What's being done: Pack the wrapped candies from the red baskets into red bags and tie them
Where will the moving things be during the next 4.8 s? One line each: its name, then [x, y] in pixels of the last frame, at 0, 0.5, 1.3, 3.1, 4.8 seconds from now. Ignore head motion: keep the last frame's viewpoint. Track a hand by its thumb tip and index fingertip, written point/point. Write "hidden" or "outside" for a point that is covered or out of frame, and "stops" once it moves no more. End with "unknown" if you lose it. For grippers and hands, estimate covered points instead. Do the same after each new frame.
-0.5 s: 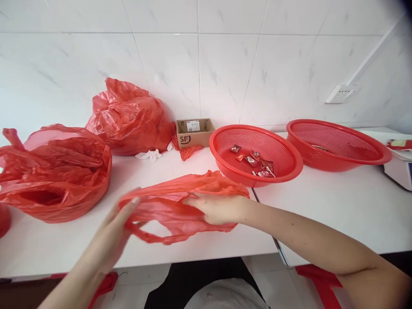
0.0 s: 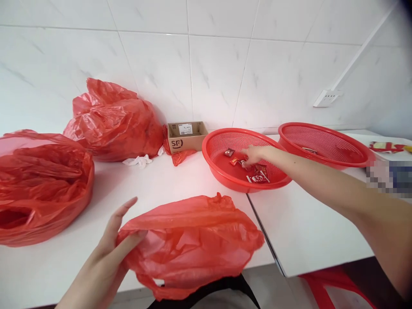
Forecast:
red plastic bag: [193, 243] [197, 236] [202, 226] hidden hidden
handful of wrapped candies: [248, 162] [241, 142] [202, 211] stops
handful of wrapped candies: [259, 175] [259, 175] [253, 178] [200, 219] [200, 219]
right hand: [241, 166]/[238, 155] [236, 155]/[232, 149] [260, 184]/[255, 179] [292, 185]/[275, 174] [242, 176]/[234, 167]

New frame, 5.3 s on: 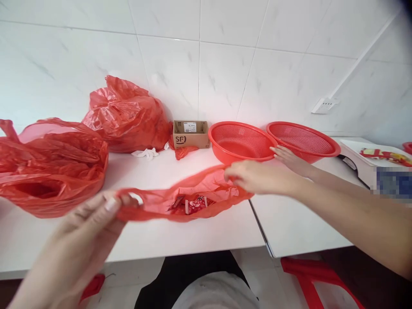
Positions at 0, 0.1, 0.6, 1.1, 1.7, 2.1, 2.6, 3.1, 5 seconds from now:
red plastic bag: [190, 197] [184, 184] [190, 202] [185, 207] [188, 197] [193, 195] [197, 209] [193, 198] hidden
left hand: [121, 196]/[124, 199] [100, 160]/[107, 161] [167, 150]/[183, 136] [177, 144]/[174, 167] [163, 170]/[182, 165] [158, 192]/[168, 187] [193, 176]/[195, 189] [192, 178]/[194, 178] unknown
right hand: [239, 179]/[232, 185] [238, 142]/[226, 140] [205, 154]/[193, 148] [190, 155]/[182, 147] [181, 160]/[171, 163] [212, 157]/[212, 165] [183, 162]/[188, 170] [197, 170]/[197, 165] [84, 139]/[79, 139]

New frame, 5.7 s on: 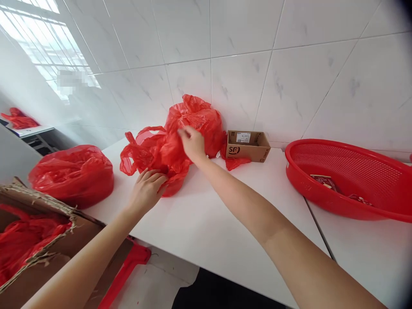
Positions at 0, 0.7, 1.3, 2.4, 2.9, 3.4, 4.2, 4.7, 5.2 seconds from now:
red plastic bag: [175, 148] [260, 151] [295, 156] [255, 218] [261, 230] [268, 238] [284, 282] [283, 280] [283, 278]
twisted red plastic bag: hidden [227, 149] [217, 171] [214, 175] stops
red perforated basket: [351, 182] [351, 182] [351, 182] [351, 182] [351, 182] [351, 182] [378, 224] [386, 223] [386, 223]
dark red candy packets: hidden hidden hidden hidden hidden [378, 203] [303, 204] [322, 204] [275, 231]
left hand: [167, 183]/[169, 182] [202, 181]/[202, 164] [211, 181]/[207, 174] unknown
right hand: [179, 133]/[178, 138] [279, 124]/[278, 130] [329, 135]/[325, 137] [278, 236]/[267, 239] [317, 247]/[285, 222] [329, 279]/[289, 265] [303, 212]/[302, 185] [327, 211]/[315, 202] [313, 224]/[294, 204]

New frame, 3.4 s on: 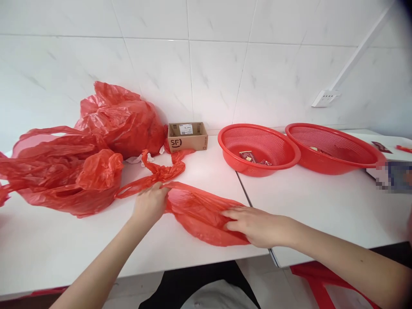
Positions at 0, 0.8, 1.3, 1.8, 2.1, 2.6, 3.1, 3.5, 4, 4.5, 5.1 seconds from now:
red plastic bag: [206, 215] [215, 246] [214, 244] [213, 243] [208, 239] [211, 234] [210, 237] [209, 240] [207, 240] [205, 240] [193, 231]
red perforated basket: [259, 150] [268, 176] stops
dark red candy packets: [264, 163] [233, 177] [246, 174] [208, 207] [199, 226] [199, 226] [199, 226] [199, 226] [199, 226] [199, 226] hidden
red and white wrapped candies: hidden [267, 189] [267, 189] [267, 189] [267, 189] [254, 192] [234, 190] [199, 211] stops
brown and cream snack packet: [247, 156] [247, 156] [247, 156] [247, 156] [247, 156] [247, 156] [247, 156] [247, 156] [268, 184] [248, 170] [187, 232]
left hand: [168, 195]/[174, 193] [172, 233]/[178, 211] unknown
right hand: [244, 226]/[222, 229] [231, 184]/[232, 162] [247, 178]/[241, 173] [220, 191]/[211, 180] [261, 193]/[255, 183] [248, 195]/[246, 195] [225, 188]/[222, 188] [246, 194]/[242, 193] [266, 188]/[262, 177] [247, 174]/[238, 164] [235, 235]/[217, 229]

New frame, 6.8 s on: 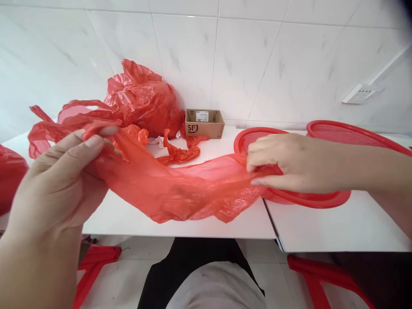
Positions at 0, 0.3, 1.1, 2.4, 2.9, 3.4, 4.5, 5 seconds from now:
red plastic bag: [183, 187] [180, 176] [210, 203] [199, 205] [189, 186] [197, 192] [206, 195] [204, 182]
left hand: [101, 139]/[108, 130] [116, 132]/[118, 121] [181, 190]/[163, 172] [201, 136]/[201, 148] [195, 134]/[185, 155] [185, 151]/[200, 146] [202, 158]/[200, 174] [201, 169]/[198, 168]
right hand: [259, 175]/[274, 177] [261, 177]/[269, 181] [264, 196]/[246, 199] [190, 134]/[172, 109] [198, 159]/[190, 161] [195, 154]/[182, 157] [201, 146]/[204, 146] [207, 169]/[206, 163]

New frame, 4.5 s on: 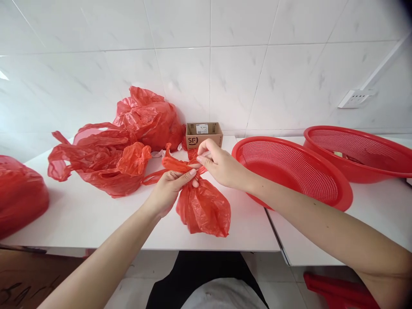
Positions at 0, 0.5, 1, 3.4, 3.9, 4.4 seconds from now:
red plastic bag: [203, 206] [202, 193] [196, 200] hidden hidden hidden
red perforated basket: [358, 154] [358, 154] [358, 154] hidden hidden [259, 137]
red perforated basket: [292, 174] [292, 174] [292, 174] [292, 174] [299, 170] [306, 174]
left hand: [198, 170]/[197, 186] [198, 181]/[195, 180] [189, 181]/[193, 178] [166, 205]/[171, 195] [262, 188]/[253, 175] [257, 206]/[259, 199]
right hand: [197, 159]/[200, 159] [204, 181]/[202, 175] [197, 173]/[193, 173] unknown

